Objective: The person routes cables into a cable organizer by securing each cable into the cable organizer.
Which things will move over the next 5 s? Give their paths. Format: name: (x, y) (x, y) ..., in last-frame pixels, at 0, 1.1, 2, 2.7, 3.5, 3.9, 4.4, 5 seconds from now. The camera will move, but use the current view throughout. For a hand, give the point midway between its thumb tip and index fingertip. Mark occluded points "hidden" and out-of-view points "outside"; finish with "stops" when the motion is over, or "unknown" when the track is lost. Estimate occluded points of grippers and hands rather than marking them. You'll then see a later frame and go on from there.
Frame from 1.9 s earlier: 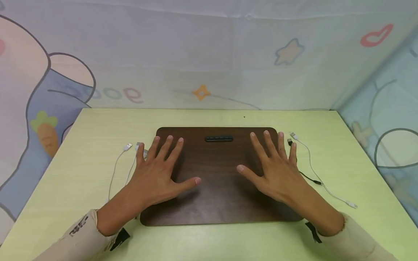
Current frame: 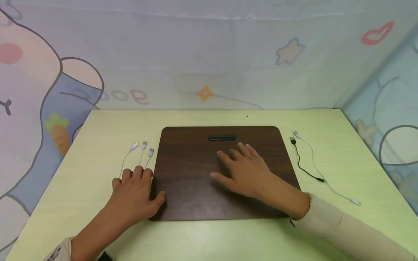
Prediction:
short white USB cable: (147, 164) (147, 164) (147, 164) (147, 164) (147, 179) (151, 178) (152, 179) (158, 178)
left hand: (159, 186) (144, 195) (144, 203) (142, 205) (142, 204) (142, 204) (143, 200) (148, 198)
right hand: (215, 162) (192, 167) (166, 162) (153, 154) (152, 153) (152, 151) (152, 148) (159, 145)

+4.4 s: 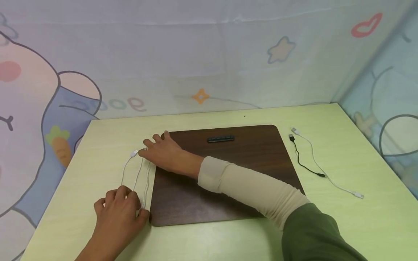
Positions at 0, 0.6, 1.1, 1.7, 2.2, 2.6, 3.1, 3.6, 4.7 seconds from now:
short white USB cable: (148, 183) (153, 181) (161, 179) (171, 175) (180, 170) (187, 167) (194, 164) (199, 161) (209, 156)
left hand: (144, 206) (150, 204) (157, 203) (166, 198) (175, 193) (181, 189) (186, 186) (193, 182) (204, 179)
right hand: (152, 153) (159, 150) (165, 149) (175, 147) (183, 143) (189, 141) (195, 138) (199, 135) (208, 133)

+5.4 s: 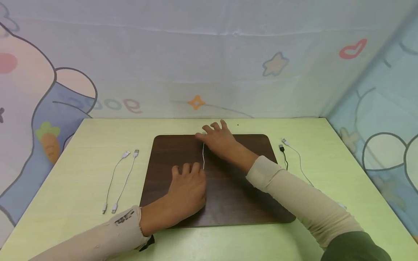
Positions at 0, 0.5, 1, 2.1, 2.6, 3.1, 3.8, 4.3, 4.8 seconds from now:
left hand: (198, 183) (200, 183) (200, 183) (196, 181) (186, 182) (177, 185) (162, 189) (155, 191) (148, 192)
right hand: (202, 137) (202, 137) (203, 138) (195, 140) (188, 144) (178, 146) (166, 149) (161, 151) (157, 152)

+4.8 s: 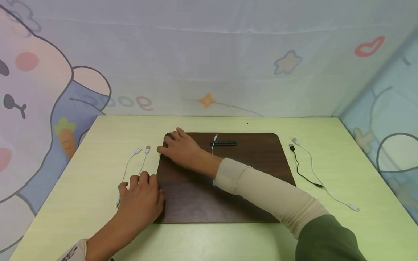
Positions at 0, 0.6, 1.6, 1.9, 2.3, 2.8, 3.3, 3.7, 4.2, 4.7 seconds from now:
left hand: (159, 188) (149, 190) (132, 194) (128, 195) (128, 194) (129, 195) (129, 199) (129, 201) (134, 199) (139, 196)
right hand: (167, 149) (158, 150) (150, 151) (150, 149) (151, 150) (156, 152) (155, 150) (155, 150) (156, 148) (161, 144)

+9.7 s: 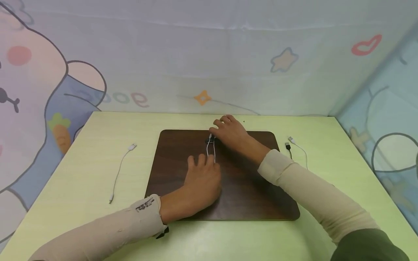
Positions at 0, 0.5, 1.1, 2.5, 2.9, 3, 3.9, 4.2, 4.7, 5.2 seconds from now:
left hand: (213, 175) (213, 177) (212, 174) (170, 182) (159, 185) (156, 185) (138, 190) (133, 190) (119, 193) (112, 196)
right hand: (214, 132) (214, 132) (216, 130) (183, 137) (172, 141) (169, 142) (155, 147) (151, 147) (141, 146) (140, 147)

